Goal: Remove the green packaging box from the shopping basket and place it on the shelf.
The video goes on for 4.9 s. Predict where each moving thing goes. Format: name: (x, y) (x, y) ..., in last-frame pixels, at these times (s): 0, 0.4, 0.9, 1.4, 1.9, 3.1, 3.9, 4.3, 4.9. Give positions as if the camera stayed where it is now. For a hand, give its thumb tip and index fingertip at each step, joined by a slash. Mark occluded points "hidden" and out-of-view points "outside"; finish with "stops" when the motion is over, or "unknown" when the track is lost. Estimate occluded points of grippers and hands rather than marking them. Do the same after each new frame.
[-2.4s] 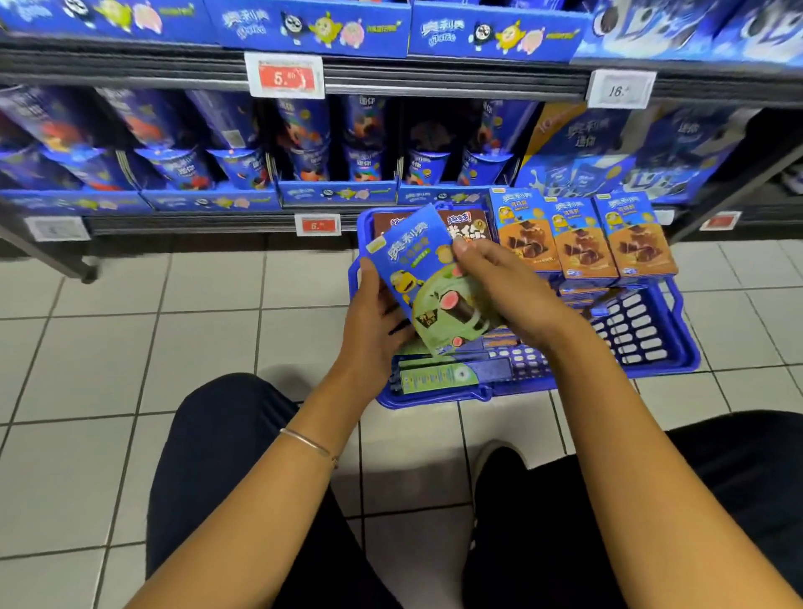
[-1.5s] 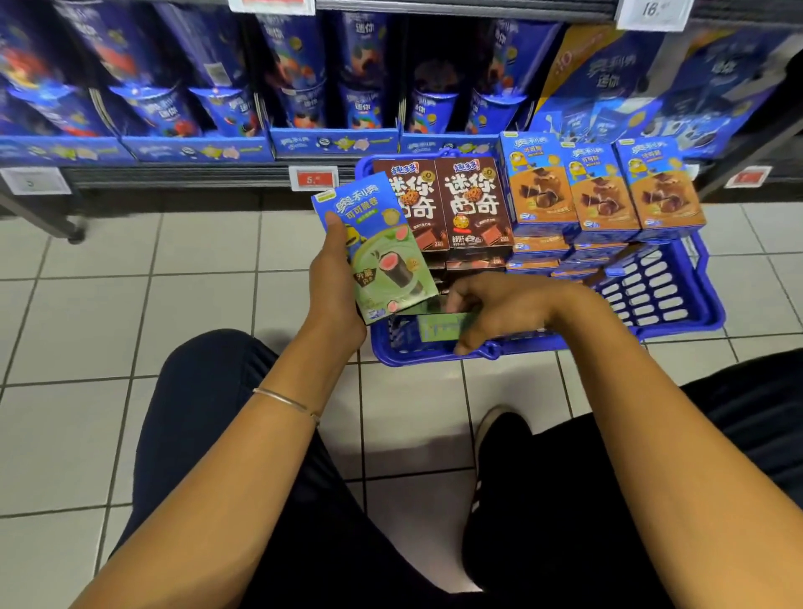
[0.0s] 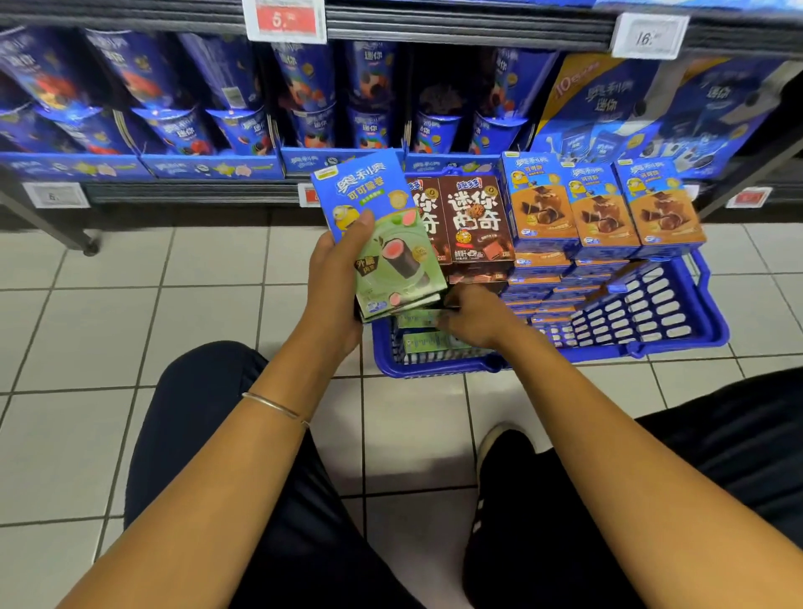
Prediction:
green and blue Oreo wafer roll box: (379, 232) (376, 235) (346, 220) (367, 232) (320, 187) hidden hidden hidden hidden
green and blue Oreo wafer roll box: (433, 319) (435, 333) (448, 292) (444, 169) (384, 220) (374, 239) (353, 224) (324, 203) (355, 213)
green and blue Oreo wafer roll box: hidden hidden hidden (441, 345) (441, 345) (420, 343) (453, 329) (476, 277) (424, 193)
left hand: (373, 222)/(380, 228) (368, 229)/(371, 233) (341, 208)/(347, 212) (350, 210)/(363, 220) (315, 189)/(379, 206) (363, 229)/(376, 232) (343, 209)/(365, 215) (311, 191)/(337, 190) (365, 169)/(381, 191)
right hand: (433, 324)/(446, 318) (440, 360)/(437, 329) (452, 282)/(460, 284) (472, 149)/(465, 171) (399, 198)/(394, 203) (427, 357)/(425, 348) (458, 317)/(449, 309) (492, 234)/(484, 247) (436, 186)/(441, 214)

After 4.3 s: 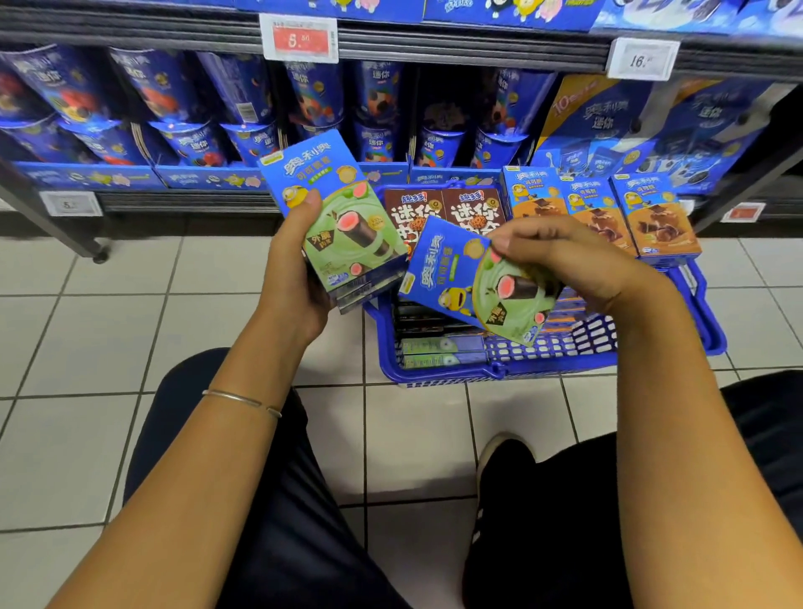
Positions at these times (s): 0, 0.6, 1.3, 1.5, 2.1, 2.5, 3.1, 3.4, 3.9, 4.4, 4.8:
green and blue Oreo wafer roll box: (334, 211) (362, 222) hidden hidden hidden hidden hidden hidden hidden hidden hidden
green and blue Oreo wafer roll box: (481, 280) (428, 203) outside hidden hidden hidden hidden hidden hidden hidden hidden
left hand: (322, 200)/(346, 200) (374, 179)/(388, 201) outside/(458, 32) outside unknown
right hand: (495, 242)/(488, 254) (441, 196)/(446, 223) outside unknown

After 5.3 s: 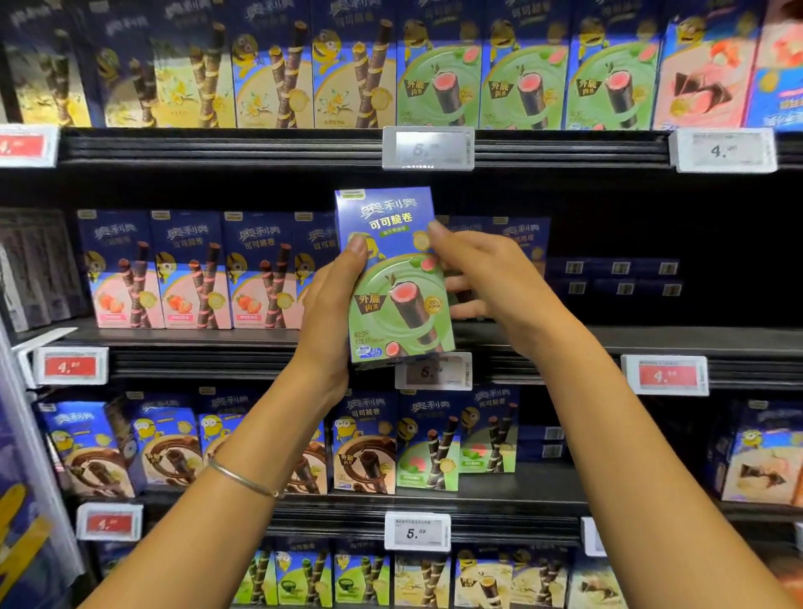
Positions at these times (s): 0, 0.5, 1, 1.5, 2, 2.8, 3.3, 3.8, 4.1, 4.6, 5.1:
green and blue Oreo wafer roll box: hidden (371, 294) (398, 277) (408, 274) (413, 276) (419, 277) (449, 286) (491, 277) (453, 274) (467, 261) (460, 259)
green and blue Oreo wafer roll box: hidden hidden hidden hidden hidden hidden (389, 280) (353, 276) (348, 277) (343, 281) (369, 280)
green and blue Oreo wafer roll box: (394, 272) (432, 276) (511, 270) (540, 275) (529, 271) (521, 270) (527, 262) stops
left hand: (362, 242)/(401, 249) (365, 241)/(386, 263) (369, 234)/(376, 256) (380, 229)/(388, 253) (383, 233)/(388, 254) (389, 232)/(392, 250) (387, 228)/(400, 253) (320, 242)/(326, 252) (313, 246)/(318, 255) (308, 251)/(315, 259) (336, 248)/(342, 256)
right hand: (428, 230)/(420, 251) (452, 253)/(442, 252) (530, 253)/(531, 250) (558, 266)/(567, 265) (555, 272)/(569, 272) (543, 240)/(556, 251) (466, 277)/(473, 264) (504, 271)/(518, 255) (463, 268)/(486, 262) (430, 271)/(446, 265) (415, 267)/(424, 268)

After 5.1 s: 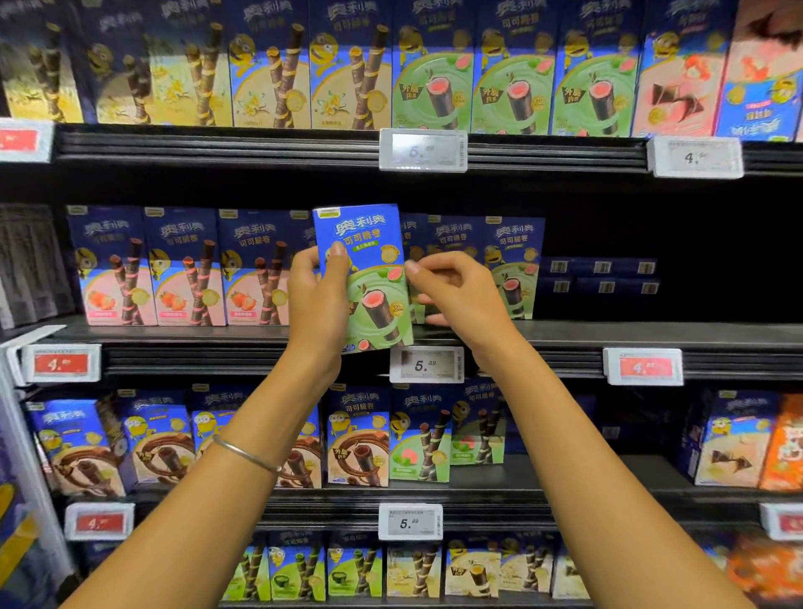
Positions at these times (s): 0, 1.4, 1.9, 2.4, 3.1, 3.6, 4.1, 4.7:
green and blue Oreo wafer roll box: (364, 278) (459, 269) (456, 269) (468, 267) stops
left hand: (332, 245)/(338, 254) (402, 288)/(402, 196) (405, 290)/(404, 193) (412, 373)/(378, 336) outside outside outside outside
right hand: (410, 264)/(418, 265) (472, 275)/(499, 272) (475, 266)/(493, 270) (526, 334)/(522, 327) outside outside outside outside

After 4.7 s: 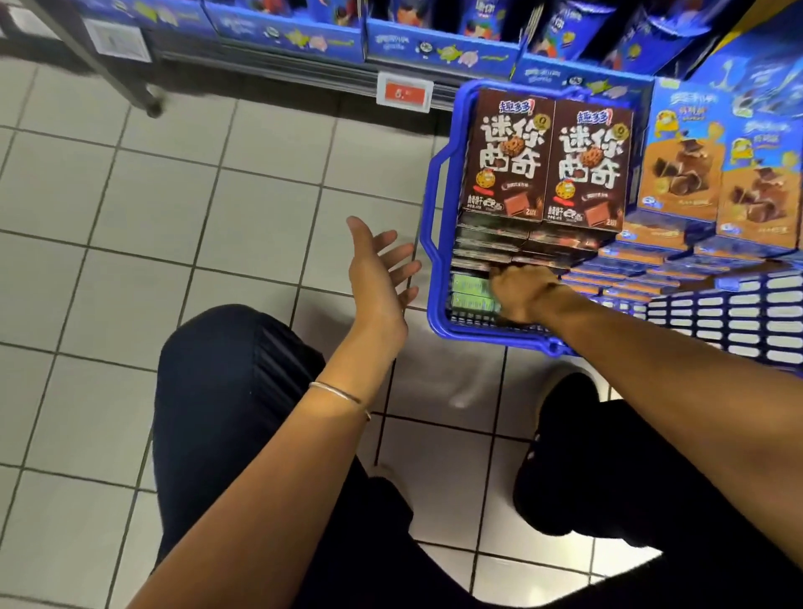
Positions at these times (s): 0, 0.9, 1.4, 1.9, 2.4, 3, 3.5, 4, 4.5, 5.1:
green and blue Oreo wafer roll box: (479, 286) (512, 169) outside hidden hidden hidden hidden hidden hidden hidden
green and blue Oreo wafer roll box: (479, 303) (457, 130) outside hidden hidden hidden hidden hidden hidden hidden
left hand: (350, 219)/(400, 235) (475, 132)/(504, 153) outside unknown
right hand: (502, 305)/(500, 283) (557, 151)/(547, 155) outside unknown

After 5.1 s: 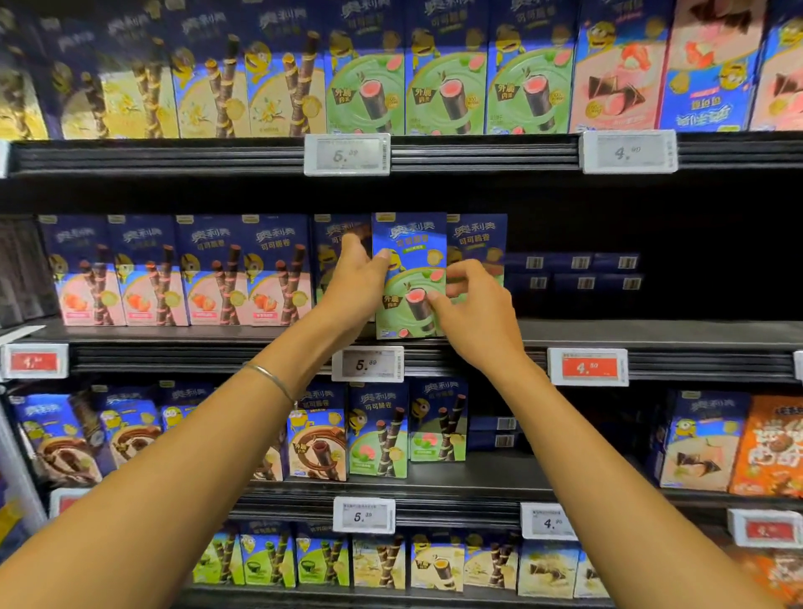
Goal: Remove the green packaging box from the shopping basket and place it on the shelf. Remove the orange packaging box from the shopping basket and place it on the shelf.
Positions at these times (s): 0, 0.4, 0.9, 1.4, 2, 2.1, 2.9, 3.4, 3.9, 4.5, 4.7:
left hand: (382, 252)/(376, 254) (399, 268)/(374, 195) (418, 296)/(414, 198) (419, 295)/(408, 189) (487, 362)/(454, 310) (504, 444)/(474, 393) outside outside outside outside outside
right hand: (424, 287)/(443, 272) (428, 294)/(443, 278) (423, 298)/(496, 260) (434, 305)/(485, 271) (583, 364)/(591, 325) (644, 436)/(637, 398) outside outside outside outside outside

